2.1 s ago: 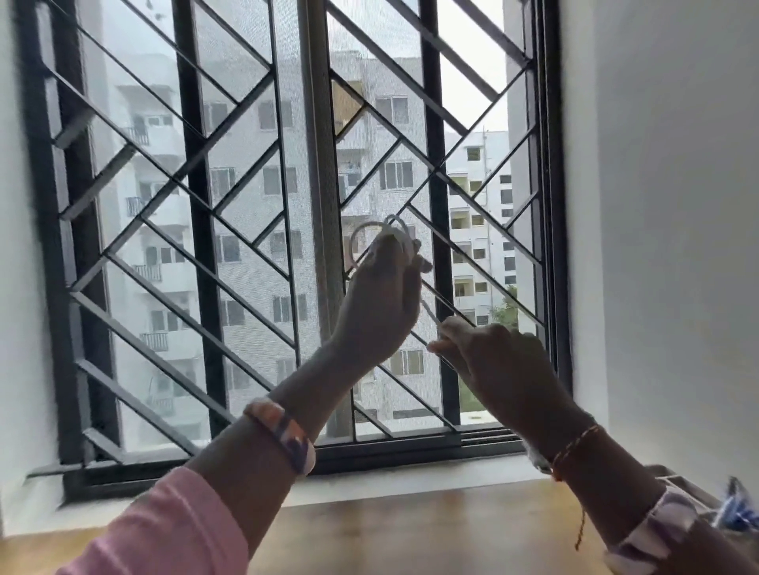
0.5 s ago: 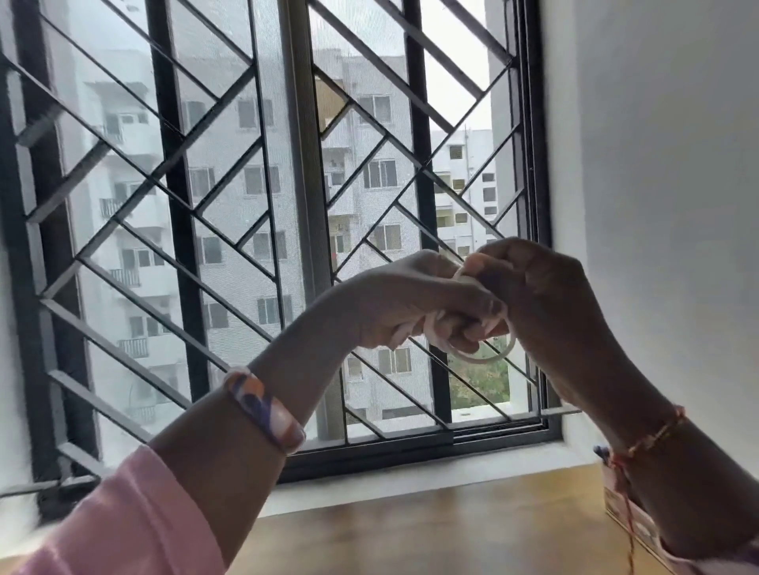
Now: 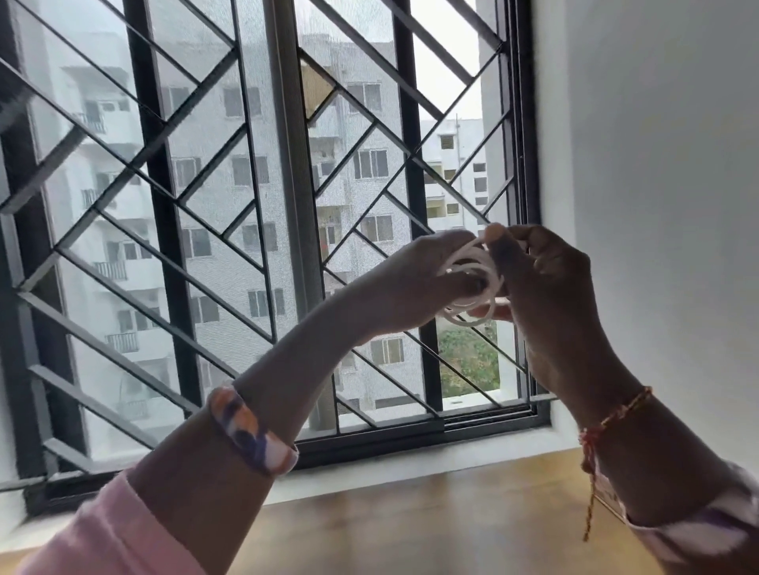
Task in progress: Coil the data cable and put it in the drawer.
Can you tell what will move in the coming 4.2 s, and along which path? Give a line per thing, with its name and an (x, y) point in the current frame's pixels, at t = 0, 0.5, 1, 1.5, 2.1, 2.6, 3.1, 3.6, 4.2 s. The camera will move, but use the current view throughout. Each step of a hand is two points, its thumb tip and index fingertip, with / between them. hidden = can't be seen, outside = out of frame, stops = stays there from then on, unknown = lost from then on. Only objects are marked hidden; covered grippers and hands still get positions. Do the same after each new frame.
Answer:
white data cable: (470, 285) (459, 283) (433, 273) (435, 298) (430, 324) (434, 326) (427, 352) (425, 386) (411, 394)
left hand: (482, 281)/(491, 265) (440, 267)/(453, 236) (420, 249)/(414, 224) (449, 298)/(440, 303) (457, 321)/(441, 307) (447, 335)/(436, 314) (447, 353)/(434, 340) (448, 382)/(435, 388) (419, 342)/(430, 368)
right hand: (485, 225)/(477, 236) (476, 228)/(440, 254) (424, 279)/(402, 262) (447, 287)/(434, 276) (435, 308)/(426, 320) (433, 326)/(423, 324) (427, 372)/(422, 369) (441, 389)/(445, 405) (415, 359)/(412, 346)

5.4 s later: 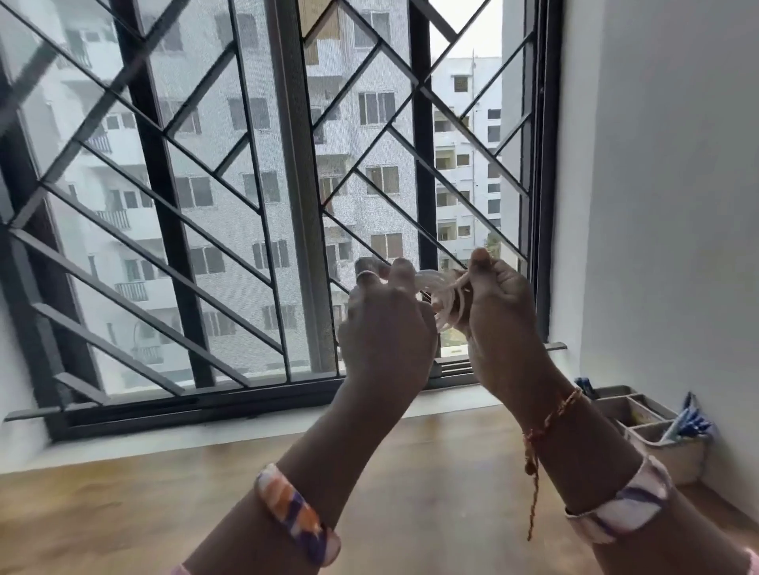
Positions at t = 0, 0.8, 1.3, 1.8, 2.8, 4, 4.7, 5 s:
white data cable: (441, 296) (431, 321) (422, 305) (430, 306) (420, 286) (420, 319) (380, 326) (372, 321)
left hand: (409, 289)/(404, 257) (424, 334)/(440, 311) (433, 311)/(424, 328) (420, 301)/(418, 324) (413, 291)/(411, 311) (411, 324)/(417, 320) (372, 312)/(368, 349) (360, 312)/(355, 339)
right hand: (474, 247)/(458, 275) (436, 302)/(430, 299) (426, 297)/(420, 290) (458, 249)/(471, 249) (409, 307)/(405, 292) (417, 330)/(416, 310) (366, 358)/(360, 301) (359, 339)/(344, 292)

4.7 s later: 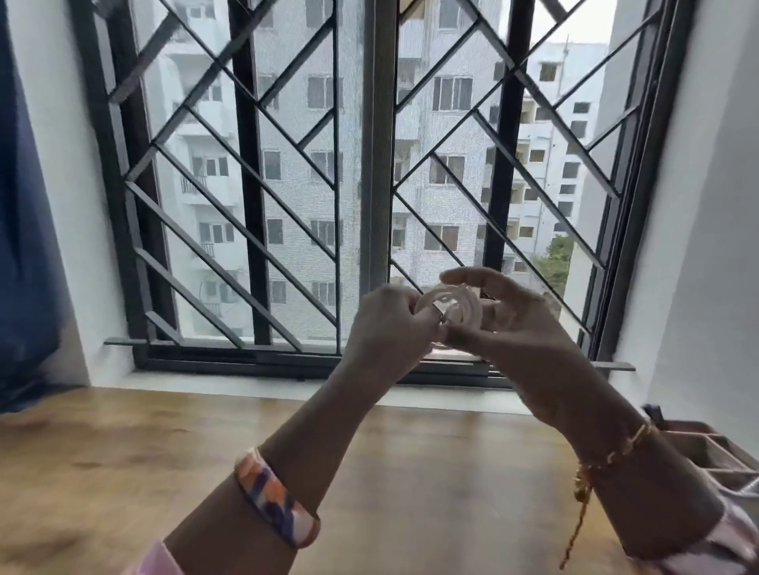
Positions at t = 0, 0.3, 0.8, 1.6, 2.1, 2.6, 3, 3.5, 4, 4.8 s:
white data cable: (449, 311) (442, 305) (450, 302) (470, 332) (445, 329) (426, 313) (362, 371) outside outside outside
left hand: (442, 296)/(432, 332) (429, 295)/(420, 320) (438, 297)/(429, 321) (462, 322)/(454, 327) (441, 296)/(452, 317) (430, 290)/(438, 296) (361, 370)/(363, 375) outside outside outside
right hand: (434, 340)/(435, 282) (428, 320)/(420, 271) (468, 284)/(462, 260) (489, 297)/(480, 304) (445, 309)/(463, 310) (444, 322)/(464, 336) (384, 367)/(392, 370) outside outside outside

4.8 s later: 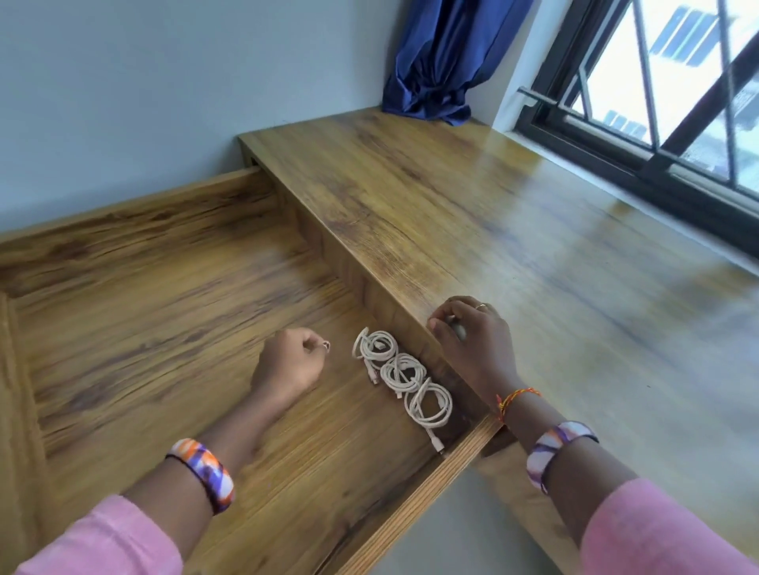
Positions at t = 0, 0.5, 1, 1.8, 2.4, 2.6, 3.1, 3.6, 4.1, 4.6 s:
wooden desk drawer: (213, 350) (213, 350) (219, 403) (276, 331) (319, 302) (319, 301) (308, 298) (312, 304) (316, 284) (339, 275)
left hand: (324, 340)/(326, 346) (56, 414)/(54, 405) outside (198, 372)/(177, 375) (315, 351)/(285, 320) (284, 319)/(291, 306) (282, 318)/(387, 268) (282, 321)/(393, 265) (321, 306)/(395, 271) (341, 277)/(370, 276)
right hand: (431, 323)/(433, 325) (211, 494)/(205, 470) outside (210, 509)/(212, 499) (357, 421)/(337, 369) (364, 423)/(344, 367) (363, 408)/(343, 378) (363, 411)/(346, 374) (410, 384)/(439, 322) (440, 394)/(439, 351)

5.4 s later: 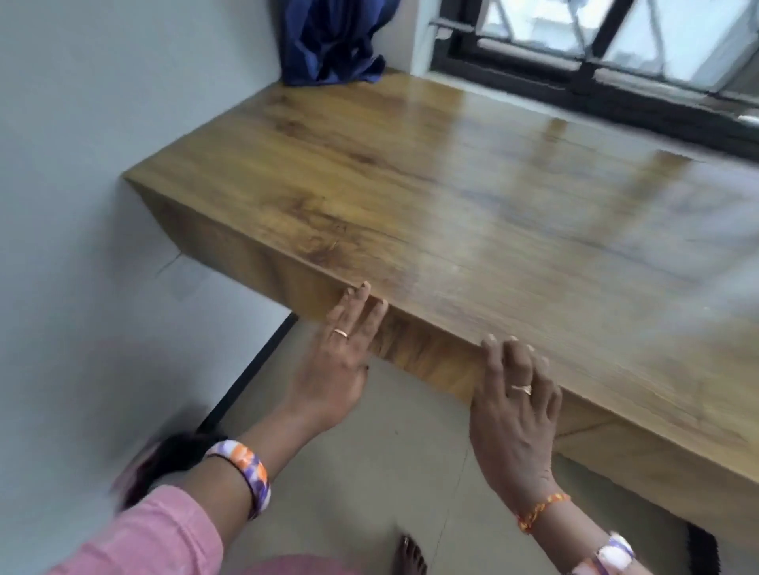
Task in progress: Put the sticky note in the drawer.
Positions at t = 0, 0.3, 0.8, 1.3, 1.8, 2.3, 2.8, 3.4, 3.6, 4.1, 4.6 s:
left hand: (354, 370)/(377, 310) (231, 569)/(233, 533) outside outside outside outside outside outside outside outside outside
right hand: (504, 395)/(498, 341) (392, 504)/(351, 474) outside outside outside outside outside outside outside outside outside

